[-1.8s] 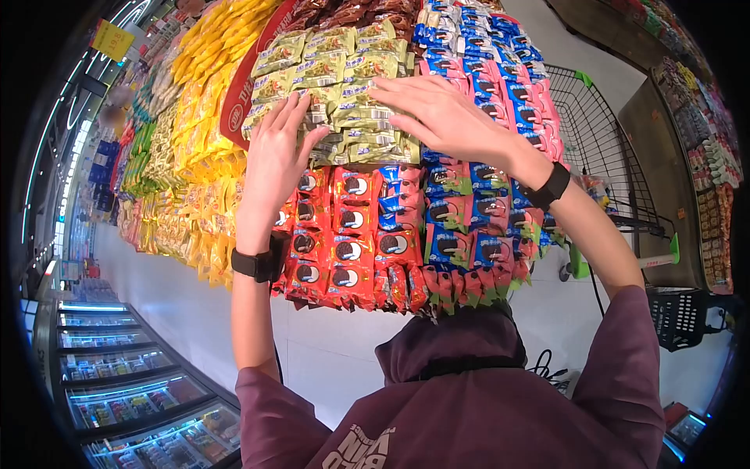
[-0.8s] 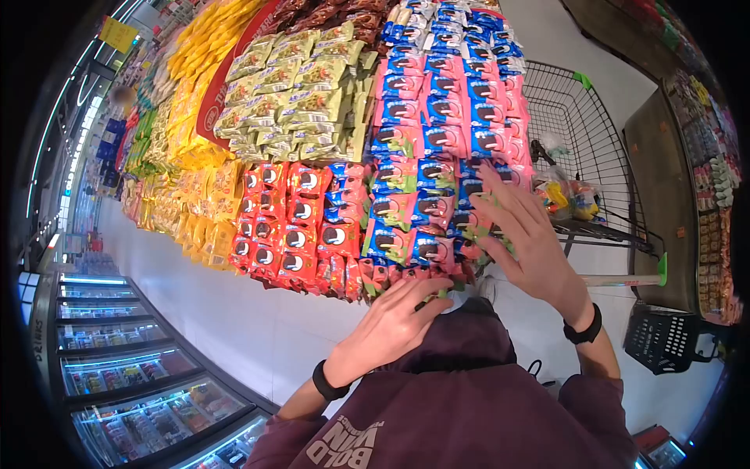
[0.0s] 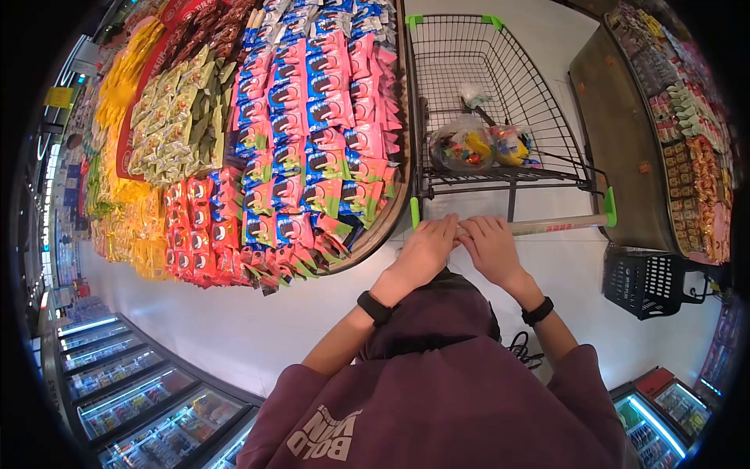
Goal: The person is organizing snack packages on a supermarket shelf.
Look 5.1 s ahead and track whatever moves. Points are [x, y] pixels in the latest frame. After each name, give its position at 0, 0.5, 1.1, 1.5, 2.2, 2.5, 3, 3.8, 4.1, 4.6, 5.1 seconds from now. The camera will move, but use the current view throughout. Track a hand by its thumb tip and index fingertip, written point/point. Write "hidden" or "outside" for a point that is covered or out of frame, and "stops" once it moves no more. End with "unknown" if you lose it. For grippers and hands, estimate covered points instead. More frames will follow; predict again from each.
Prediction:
blue and white Oreo packet: hidden hidden hidden hidden hidden hidden hidden hidden hidden [473, 128] [473, 94]
left hand: [456, 243]/[456, 217] [461, 245]/[456, 215] [480, 140]/[468, 138] [470, 159]/[459, 163] [459, 162]/[453, 165] [452, 155]/[446, 152] [447, 170]/[446, 169] [449, 171]/[445, 174] [449, 173]/[445, 175] [460, 124]/[462, 130] [459, 87]/[467, 91]
right hand: [465, 238]/[465, 225] [463, 241]/[462, 228] [473, 125]/[474, 124] [459, 148]/[463, 151] [475, 142]/[474, 138] [472, 153]/[472, 149] [453, 142]/[458, 139] [447, 159]/[444, 153] [449, 154]/[446, 146] [479, 121]/[474, 124] [487, 86]/[486, 92]

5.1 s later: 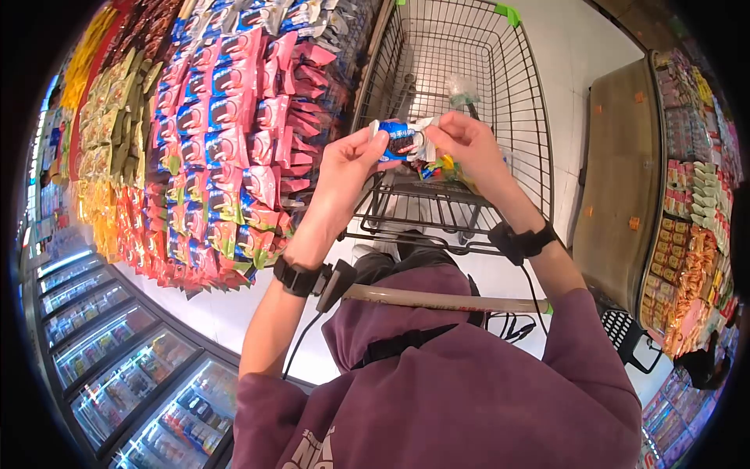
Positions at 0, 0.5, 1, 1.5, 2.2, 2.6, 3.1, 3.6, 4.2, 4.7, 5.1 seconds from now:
blue and white Oreo packet: [403, 140] [344, 191] [271, 224] [221, 258] [211, 310] [198, 317] [198, 315] [207, 297] [184, 288] [183, 306] [189, 300]
left hand: [381, 130]/[398, 132] [304, 193]/[338, 198] [248, 247]/[255, 241] [208, 276]/[212, 267] [216, 314]/[199, 312] [203, 321]/[189, 320] [204, 321]/[189, 317] [208, 304]/[195, 297] [191, 297]/[181, 286] [185, 311]/[178, 299] [191, 307]/[183, 293]
right hand: [429, 130]/[428, 135] [371, 159]/[371, 173] [305, 224]/[319, 232] [238, 266]/[241, 240] [221, 305]/[202, 301] [209, 313]/[191, 312] [207, 310]/[188, 308] [218, 293]/[198, 289] [190, 302]/[175, 259] [184, 317]/[177, 276] [189, 310]/[183, 267]

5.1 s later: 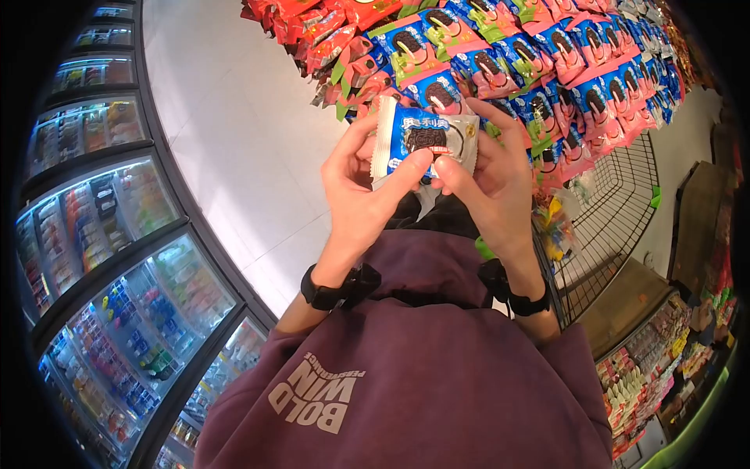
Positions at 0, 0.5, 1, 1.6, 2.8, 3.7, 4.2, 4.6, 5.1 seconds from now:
blue and white Oreo packet: [425, 142] [426, 162] [454, 185] [521, 181] [479, 212] [501, 183] [499, 196] [512, 192] [525, 190]
left hand: [423, 154]/[398, 113] [426, 178]/[406, 136] [440, 195]/[437, 165] [474, 203]/[480, 189] [486, 241]/[485, 195] [503, 218]/[502, 166] [493, 213]/[513, 185] [479, 201]/[526, 180] [517, 222]/[512, 170]
right hand: [439, 164]/[469, 104] [441, 183]/[469, 117] [495, 195]/[519, 147] [521, 210]/[542, 169] [507, 218]/[503, 205] [530, 189]/[529, 177] [533, 203]/[545, 194] [536, 198]/[537, 193] [512, 226]/[537, 167]

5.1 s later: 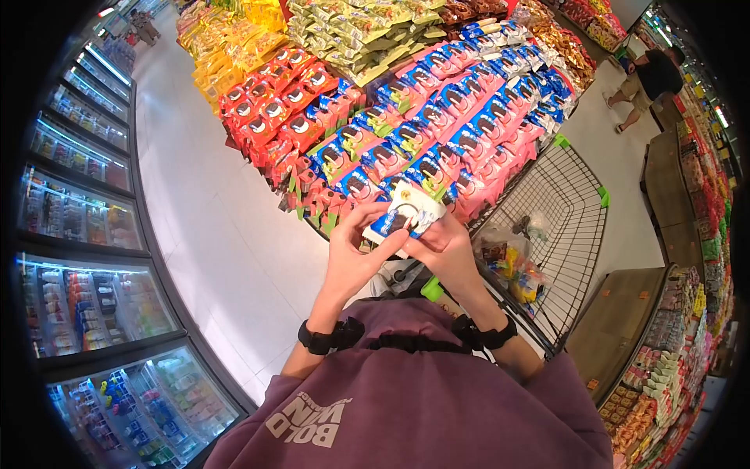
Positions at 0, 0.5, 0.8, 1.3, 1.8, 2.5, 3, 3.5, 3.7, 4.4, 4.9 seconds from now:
wire shopping cart with green corners: [537, 240] [537, 240] [537, 240] [537, 240] [537, 240] [537, 240] [537, 240] [535, 235] [538, 234] [558, 217] [590, 207]
blue and white Oreo packet: [404, 215] [394, 220] [391, 214] [394, 213] [382, 210] [377, 207] [377, 200] [391, 182] [401, 180] [444, 179] [554, 189]
left hand: [403, 235]/[391, 206] [394, 228]/[380, 191] [386, 227]/[374, 192] [389, 226]/[384, 198] [376, 221]/[373, 196] [375, 226]/[370, 201] [380, 218]/[370, 191] [392, 191]/[382, 176] [401, 192]/[391, 175] [446, 192]/[434, 175] [556, 200]/[548, 184]
right hand: [403, 240]/[413, 199] [414, 216]/[420, 212] [419, 208]/[425, 211] [416, 210]/[426, 214] [404, 207]/[421, 216] [400, 215]/[406, 215] [440, 282]/[438, 255] [465, 333]/[479, 324] [465, 336]/[479, 330] [498, 310]/[510, 304] [530, 282]/[537, 276]

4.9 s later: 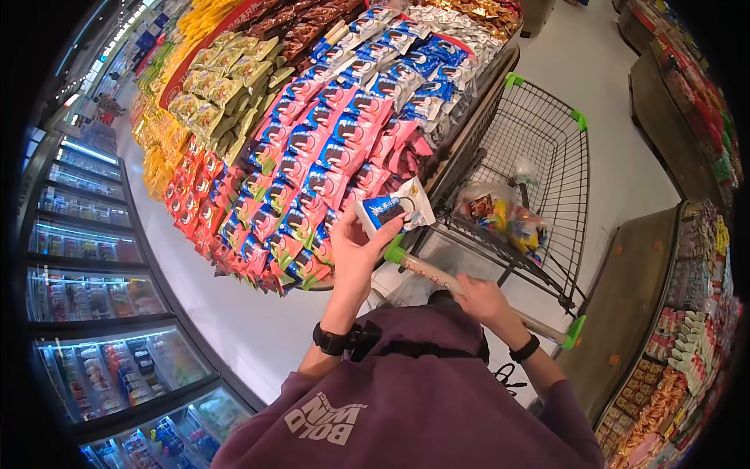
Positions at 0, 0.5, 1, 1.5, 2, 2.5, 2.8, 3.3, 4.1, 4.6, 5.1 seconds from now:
wire shopping cart with green corners: [513, 188] [538, 175] [527, 160] [517, 143] stops
blue and white Oreo packet: [395, 210] [450, 201] [401, 210] [421, 172] [397, 168] [385, 167] [387, 151] [388, 153] [383, 150] [384, 155] [393, 139]
left hand: [398, 223]/[387, 205] [456, 211]/[441, 197] [404, 219]/[390, 206] [421, 174]/[413, 164] [395, 164]/[393, 159] [376, 165]/[381, 166] [357, 152]/[380, 164] [365, 161]/[376, 163] [368, 164]/[374, 158] [370, 171]/[374, 161] [363, 165]/[375, 168]
right hand: [456, 293]/[463, 284] [486, 258]/[485, 252] [486, 240]/[491, 229] [477, 236]/[489, 221] [486, 207]/[489, 201] [398, 168]/[398, 170] [404, 140]/[395, 152] [405, 137]/[397, 153] [404, 136]/[398, 129] [393, 156]/[392, 141] [404, 135]/[402, 124]

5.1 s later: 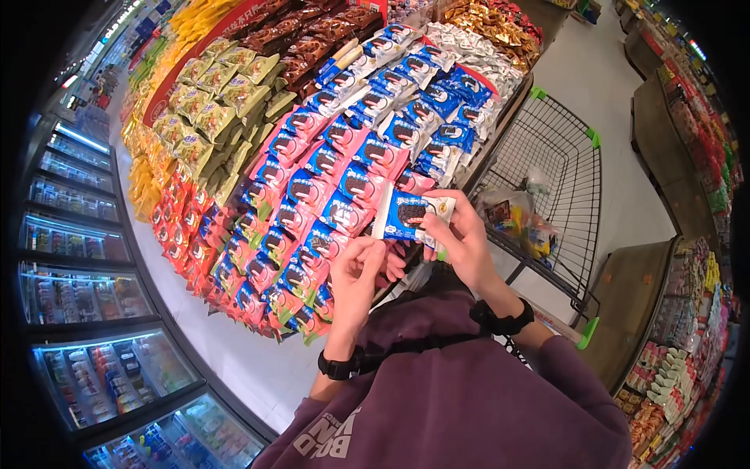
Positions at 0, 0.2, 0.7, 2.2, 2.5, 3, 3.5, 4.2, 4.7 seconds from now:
blue and white Oreo packet: [414, 216] [413, 217] [415, 220] [415, 256] [394, 233] [396, 226] [430, 112] stops
left hand: [378, 244]/[390, 244] [378, 243]/[390, 251] [381, 244]/[392, 252] [404, 264]/[399, 245] [393, 249]/[376, 242] [391, 250]/[385, 247] [402, 246]/[407, 232] [387, 241]/[393, 227] [413, 81]/[407, 80]
right hand: [428, 218]/[425, 199] [430, 219]/[425, 202] [432, 220]/[429, 204] [408, 260]/[409, 229] [406, 259]/[414, 214] [405, 251]/[406, 209] [429, 124]/[441, 100] [441, 118]/[445, 101] [452, 114]/[457, 104]

